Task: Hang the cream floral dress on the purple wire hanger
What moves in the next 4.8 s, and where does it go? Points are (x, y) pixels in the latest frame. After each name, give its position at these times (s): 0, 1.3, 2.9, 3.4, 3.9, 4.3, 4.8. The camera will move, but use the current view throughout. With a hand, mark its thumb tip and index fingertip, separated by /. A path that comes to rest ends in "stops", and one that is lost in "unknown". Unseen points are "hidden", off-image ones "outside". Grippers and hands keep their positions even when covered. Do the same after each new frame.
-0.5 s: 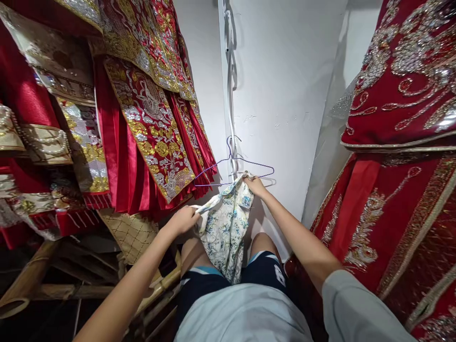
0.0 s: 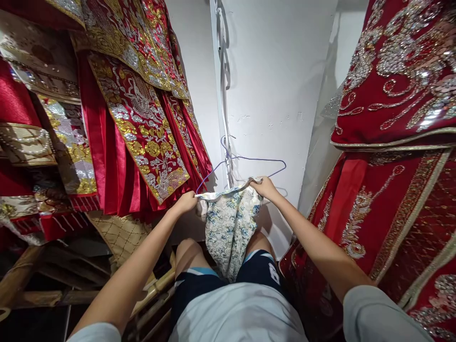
cream floral dress: (229, 226) (229, 219) (219, 221) (228, 213) (220, 211) (223, 210) (220, 214)
purple wire hanger: (239, 171) (224, 169) (230, 177) (229, 169) stops
left hand: (195, 195)/(196, 198) (194, 172)/(195, 175) unknown

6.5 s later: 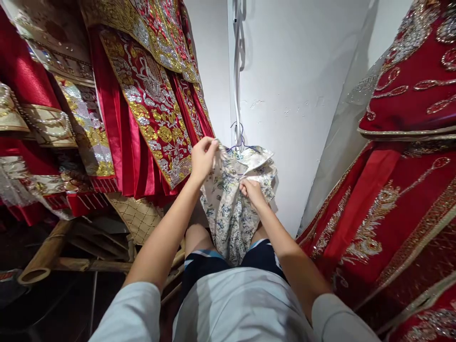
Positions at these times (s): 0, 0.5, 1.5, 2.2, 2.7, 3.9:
cream floral dress: (234, 201) (241, 198) (251, 225) (228, 207) (230, 211) (240, 200)
purple wire hanger: (239, 149) (239, 149) (239, 149) (239, 149) (250, 155) (240, 142)
left hand: (217, 143)/(218, 148) (215, 194)/(215, 199) (242, 237)/(237, 239) (187, 169)/(182, 177) (222, 152)/(223, 154) (199, 171)/(200, 170)
right hand: (241, 181)/(242, 188) (259, 198)/(260, 206) (254, 201)/(255, 200) (255, 171)/(258, 174) (255, 179)/(249, 175) unknown

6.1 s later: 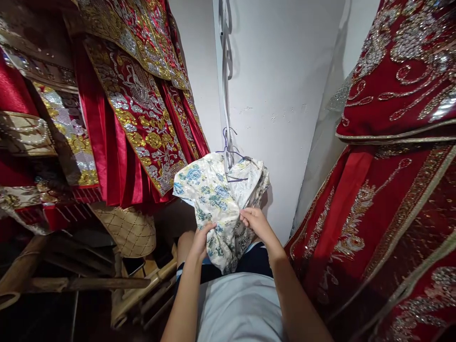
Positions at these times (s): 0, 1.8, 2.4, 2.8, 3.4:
cream floral dress: (222, 207) (236, 201) (244, 210) (238, 234) (224, 222)
right hand: (238, 210)/(241, 221) (248, 204)/(249, 212) (247, 220)/(250, 228) (235, 207)/(231, 206) (238, 174)/(236, 173)

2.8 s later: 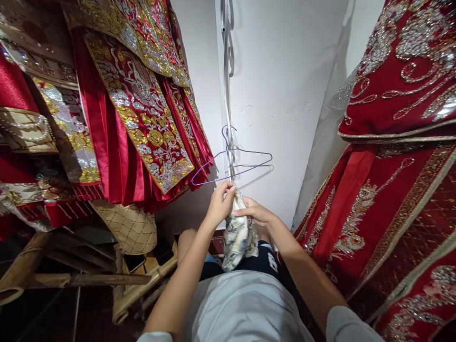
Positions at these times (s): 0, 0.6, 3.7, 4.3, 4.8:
cream floral dress: (238, 233) (225, 221) (229, 196) (227, 200) (228, 203)
purple wire hanger: (232, 163) (232, 163) (234, 151) (232, 164) (232, 164)
left hand: (236, 190)/(237, 191) (203, 226)/(190, 229) (217, 199)/(218, 192) (235, 224)/(227, 210) (221, 220)/(207, 213)
right hand: (235, 206)/(231, 206) (239, 173)/(236, 173) (252, 169)/(257, 154) (232, 214)/(237, 223) (240, 218)/(246, 227)

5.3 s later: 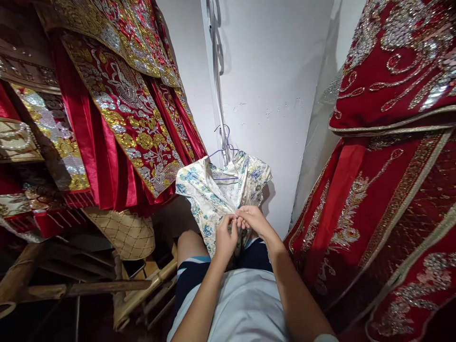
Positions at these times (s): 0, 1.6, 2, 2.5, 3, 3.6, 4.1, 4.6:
cream floral dress: (222, 198) (234, 203) (234, 234) (237, 220) (220, 220) (225, 218) (233, 202) (232, 204)
purple wire hanger: (225, 163) (225, 163) (225, 163) (225, 163) (225, 163) (236, 163) (227, 156) (227, 159)
left hand: (235, 221)/(238, 221) (198, 198)/(202, 204) (238, 197)/(240, 200) (232, 248)/(236, 239) (182, 202)/(179, 206) (202, 169)/(209, 163) (195, 160)/(194, 161) (188, 172)/(188, 176)
right hand: (233, 210)/(236, 218) (241, 212)/(245, 219) (242, 199)/(229, 208) (240, 191)/(242, 191) (242, 181)/(240, 182) (250, 183)/(245, 181) (266, 164)/(262, 166) (280, 156)/(266, 166)

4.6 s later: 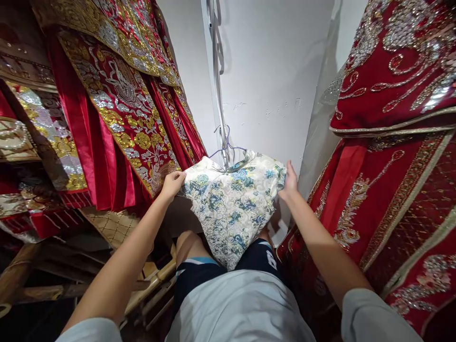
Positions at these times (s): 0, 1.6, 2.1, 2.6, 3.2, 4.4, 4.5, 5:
cream floral dress: (232, 204) (218, 197) (220, 206) (222, 202) (224, 193) (220, 200) (220, 200) (233, 192)
right hand: (281, 156)/(267, 166) (246, 191)/(239, 195) (244, 197)/(246, 205) (233, 214)/(233, 220) (224, 207)/(224, 214) (229, 185)/(231, 191) (230, 187)/(232, 194) (243, 204)/(245, 211)

